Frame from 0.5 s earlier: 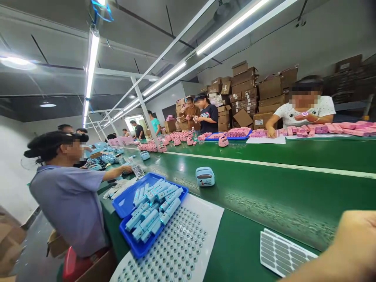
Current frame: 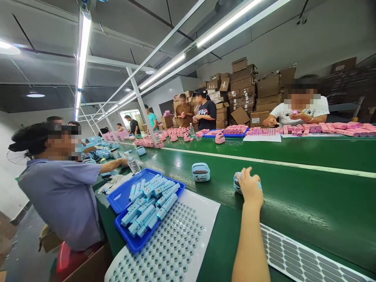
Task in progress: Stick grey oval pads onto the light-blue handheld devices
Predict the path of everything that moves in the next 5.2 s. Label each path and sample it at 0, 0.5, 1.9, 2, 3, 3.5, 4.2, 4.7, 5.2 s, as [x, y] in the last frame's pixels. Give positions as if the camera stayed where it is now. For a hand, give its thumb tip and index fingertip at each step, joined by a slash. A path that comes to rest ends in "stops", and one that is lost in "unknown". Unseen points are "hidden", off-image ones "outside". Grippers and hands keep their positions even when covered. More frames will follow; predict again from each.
light-blue handheld device: [246, 183] [255, 183] [250, 179] stops
left hand: [257, 188]/[263, 185] [254, 179]/[251, 167] unknown

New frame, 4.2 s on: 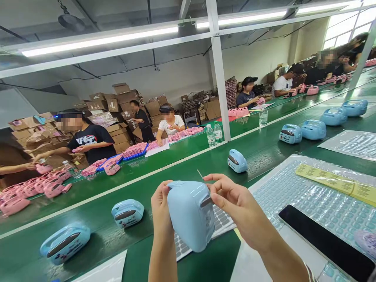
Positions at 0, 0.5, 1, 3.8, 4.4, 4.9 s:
light-blue handheld device: [190, 214] [191, 216] [193, 221] [181, 225] [185, 222] [170, 197]
grey oval pad: [206, 202] [208, 205] [210, 210] [182, 206] [184, 202] hidden
grey oval pad: [200, 175] [201, 173] [206, 171] [202, 247] [202, 245] hidden
left hand: [172, 184]/[176, 188] [168, 186]/[174, 190] [172, 190]/[173, 192] [155, 185]/[169, 200] unknown
right hand: [208, 189]/[214, 202] [208, 194]/[214, 204] [212, 197]/[218, 208] [194, 261]/[188, 187] [196, 242]/[192, 187] [243, 194]/[220, 176]

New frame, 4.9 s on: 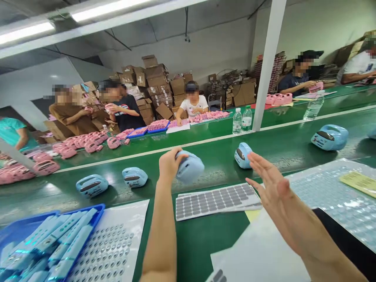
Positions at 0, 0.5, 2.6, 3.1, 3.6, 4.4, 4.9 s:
light-blue handheld device: [189, 167] [165, 169] stops
light-blue handheld device: [243, 156] [243, 156] [243, 156] [243, 156] [233, 154] [209, 161] [236, 174]
grey oval pad: hidden hidden hidden hidden [303, 198] [274, 170] [243, 176]
grey oval pad: hidden hidden hidden hidden [351, 169] [297, 140] [237, 146]
left hand: [188, 153]/[184, 154] [210, 176]/[214, 167] unknown
right hand: [277, 173]/[250, 154] [252, 272]/[241, 270] unknown

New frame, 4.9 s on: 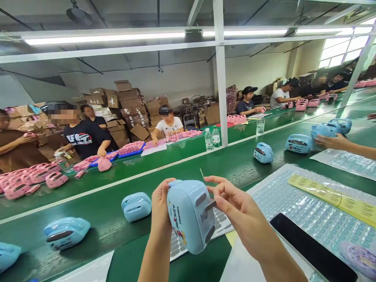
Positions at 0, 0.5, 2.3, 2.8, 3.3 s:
light-blue handheld device: [191, 215] [185, 181] hidden hidden [192, 172]
grey oval pad: [210, 205] [255, 181] hidden [249, 173] [242, 181]
grey oval pad: [202, 174] [252, 150] [274, 137] [262, 138] [240, 152]
left hand: [170, 180]/[177, 185] [178, 170]/[174, 169] unknown
right hand: [211, 189]/[214, 204] [264, 171]/[259, 183] [315, 189]/[282, 186] [265, 169]/[249, 175] [248, 168]/[244, 182]

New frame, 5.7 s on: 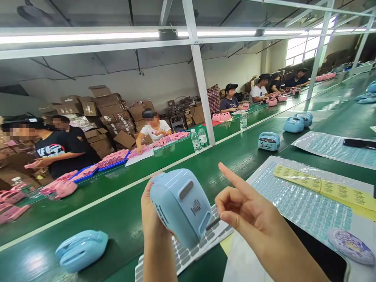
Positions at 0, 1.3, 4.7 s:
light-blue handheld device: [181, 206] [187, 216] hidden
grey oval pad: [186, 190] [194, 198] hidden
grey oval pad: [213, 223] [209, 241] hidden
right hand: [216, 208]/[215, 164] [208, 216]/[216, 164] unknown

